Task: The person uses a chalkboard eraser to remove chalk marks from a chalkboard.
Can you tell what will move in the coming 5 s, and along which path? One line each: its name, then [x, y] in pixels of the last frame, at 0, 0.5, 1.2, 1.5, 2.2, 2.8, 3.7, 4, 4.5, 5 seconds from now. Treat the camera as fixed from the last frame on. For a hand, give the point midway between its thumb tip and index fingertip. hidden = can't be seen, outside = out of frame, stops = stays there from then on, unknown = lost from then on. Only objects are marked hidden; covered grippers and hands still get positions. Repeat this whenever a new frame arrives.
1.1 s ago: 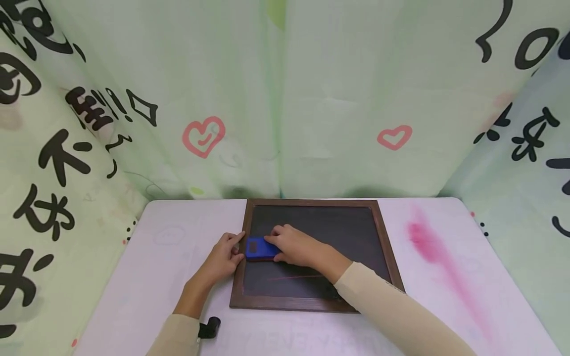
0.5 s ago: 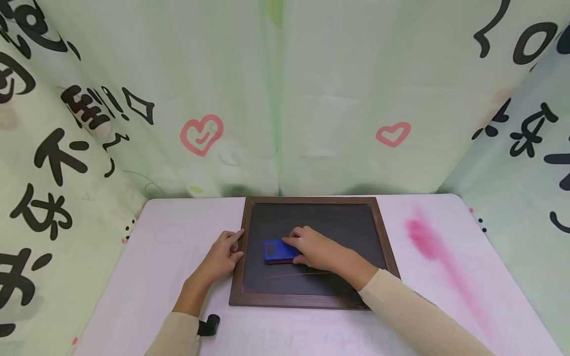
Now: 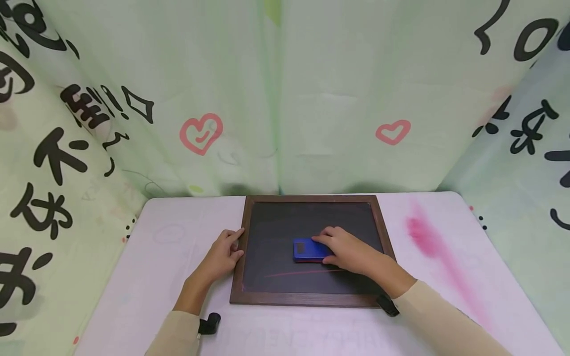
blue chalkboard eraser: [312, 250] [342, 253] [350, 261] [346, 262] [318, 261] [282, 261] [260, 276] [276, 278] [317, 275] [349, 265]
right hand: [325, 248] [353, 252] [362, 261] [359, 263] [332, 262] [297, 263] [276, 275] [291, 277] [331, 273] [361, 266]

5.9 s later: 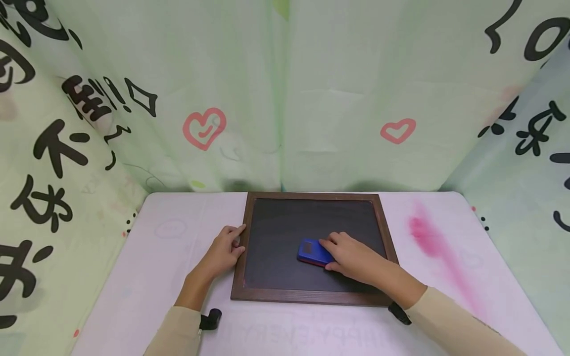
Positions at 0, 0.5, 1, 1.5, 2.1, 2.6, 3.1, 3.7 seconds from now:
blue chalkboard eraser: [316, 253] [281, 241] [277, 244] [317, 252] [359, 255] [362, 255] [376, 230] [417, 218]
right hand: [329, 253] [294, 241] [291, 243] [329, 249] [370, 254] [372, 253] [388, 233] [425, 222]

